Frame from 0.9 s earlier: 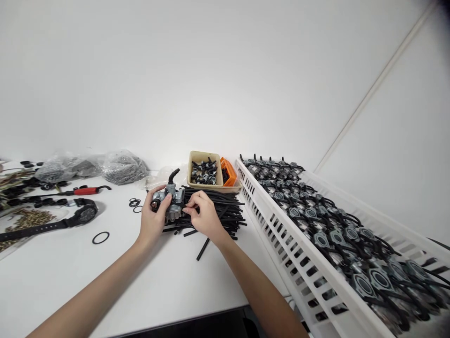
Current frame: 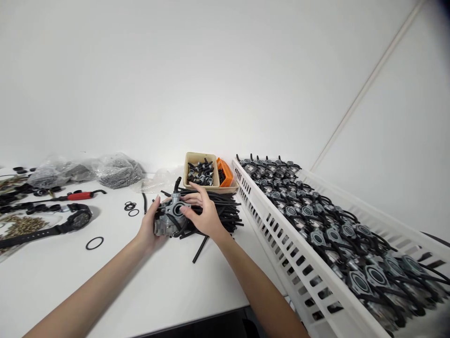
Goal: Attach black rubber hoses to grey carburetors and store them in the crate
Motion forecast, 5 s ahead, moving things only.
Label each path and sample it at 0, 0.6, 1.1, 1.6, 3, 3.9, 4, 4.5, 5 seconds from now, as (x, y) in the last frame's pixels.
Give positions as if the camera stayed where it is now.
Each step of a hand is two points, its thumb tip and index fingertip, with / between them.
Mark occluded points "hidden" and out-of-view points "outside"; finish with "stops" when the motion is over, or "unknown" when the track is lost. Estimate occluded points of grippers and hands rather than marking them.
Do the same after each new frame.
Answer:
grey carburetor with black hoses: (172, 215) (178, 227) (170, 205) (258, 92) (260, 176) hidden hidden hidden hidden
left hand: (162, 193)/(177, 197) (164, 197)/(185, 206) unknown
right hand: (180, 208)/(189, 182) (191, 197)/(186, 194) (164, 226)/(182, 187) (246, 101)/(295, 74) (256, 182)/(260, 168) (159, 210)/(156, 209) (151, 212)/(146, 212) (186, 206)/(180, 208) (185, 208)/(181, 210)

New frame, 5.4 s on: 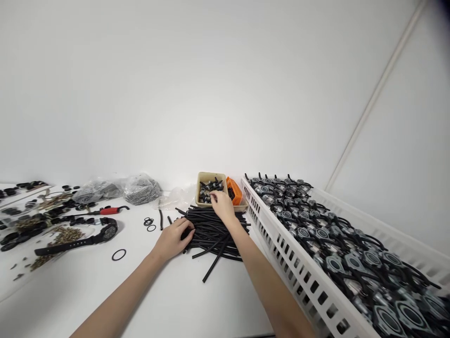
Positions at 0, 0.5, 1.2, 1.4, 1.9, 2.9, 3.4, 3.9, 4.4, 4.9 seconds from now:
small metal cap with black rubber elbow: hidden (210, 195) (195, 218) (194, 222) (192, 222) (190, 222) (195, 221) stops
left hand: (192, 230)/(193, 231) (191, 229)/(194, 230) (191, 226)/(189, 220) (189, 224)/(188, 221) (193, 229)/(191, 220) (192, 227)/(188, 218) (152, 251)/(152, 233) (154, 244)/(153, 230) (154, 243)/(154, 230) (168, 235)/(170, 230)
right hand: (212, 196)/(208, 195) (206, 196)/(207, 193) (198, 215)/(200, 215) (196, 218)/(200, 217) (197, 219)/(197, 218) (195, 219)/(195, 219) (197, 216)/(197, 217) stops

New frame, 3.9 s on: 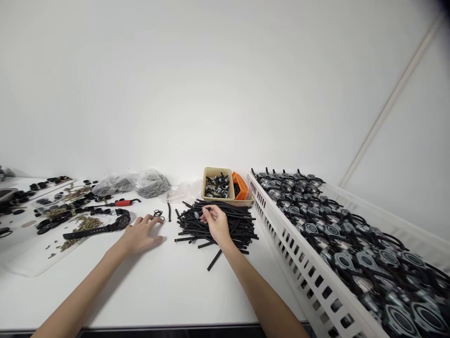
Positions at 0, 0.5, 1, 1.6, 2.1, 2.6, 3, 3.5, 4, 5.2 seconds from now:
grey carburetor body: hidden hidden (83, 190) (150, 217) (147, 219) (151, 226) (171, 260) (171, 251) (193, 230) (189, 226)
small metal cap with black rubber elbow: (199, 214) (199, 214) (201, 213) (205, 213) (204, 212) (205, 212) (205, 212) (205, 212) (211, 209) (198, 214)
left hand: (163, 234)/(163, 222) (163, 233)/(163, 222) (175, 225)/(177, 221) (162, 213)/(157, 212) (139, 227)/(133, 229) (150, 221)/(147, 219) (180, 245)/(173, 247) (183, 256)/(169, 234) (192, 230)/(194, 221) (186, 223)/(194, 220)
right hand: (203, 208)/(202, 209) (203, 208)/(202, 210) (204, 207)/(203, 209) (209, 205)/(208, 207) (209, 206)/(207, 208) (208, 205)/(208, 207) (209, 205)/(208, 207) (209, 206)/(207, 207) (215, 202)/(213, 204) (196, 217)/(195, 209)

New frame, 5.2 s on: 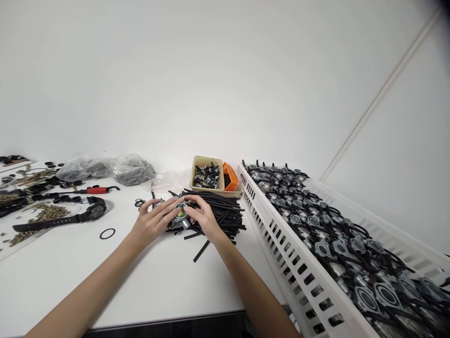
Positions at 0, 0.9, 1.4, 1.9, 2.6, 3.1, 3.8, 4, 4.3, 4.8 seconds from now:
small metal cap with black rubber elbow: (186, 204) (186, 207) (186, 205) (186, 207) (187, 206) (199, 204) (196, 203) (196, 203) (193, 204) (188, 210)
left hand: (172, 213)/(181, 210) (169, 214)/(183, 213) (169, 212)/(181, 211) (170, 212)/(182, 210) (167, 211)/(184, 210) (166, 210)/(175, 213) (171, 215)/(176, 224) (170, 213)/(174, 222) (180, 220)/(172, 201) (184, 225)/(174, 204)
right hand: (184, 208)/(183, 199) (183, 214)/(181, 200) (181, 212)/(181, 198) (181, 214)/(181, 197) (181, 213)/(181, 196) (200, 195)/(200, 187) (198, 195)/(198, 193) (197, 195)/(197, 193) (196, 195)/(199, 194) (190, 205)/(188, 201)

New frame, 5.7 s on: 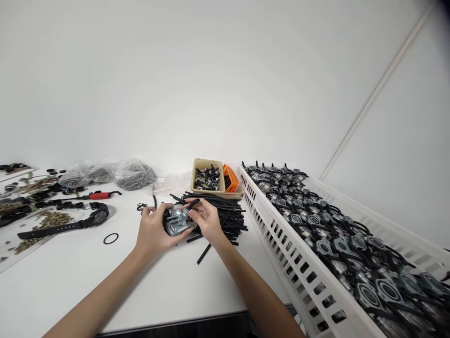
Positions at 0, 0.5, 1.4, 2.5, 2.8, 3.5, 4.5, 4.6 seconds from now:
right hand: (188, 210)/(185, 202) (187, 210)/(184, 200) (182, 215)/(187, 207) (189, 211)/(192, 209) (187, 212)/(187, 202) (181, 221)/(187, 208) (189, 212)/(191, 211) (189, 213)/(191, 211)

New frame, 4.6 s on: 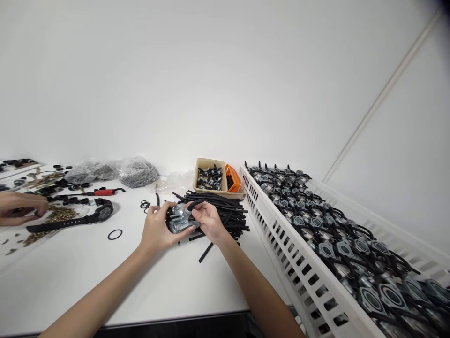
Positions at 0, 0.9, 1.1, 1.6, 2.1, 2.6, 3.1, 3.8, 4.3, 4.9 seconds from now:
right hand: (192, 212)/(194, 210) (184, 222)/(183, 209) (182, 224)/(186, 213) (192, 212)/(196, 211) (189, 215)/(185, 205) (185, 221)/(187, 210) (183, 223)/(183, 210) (188, 216)/(192, 210) (185, 219)/(185, 206) (184, 220)/(186, 210)

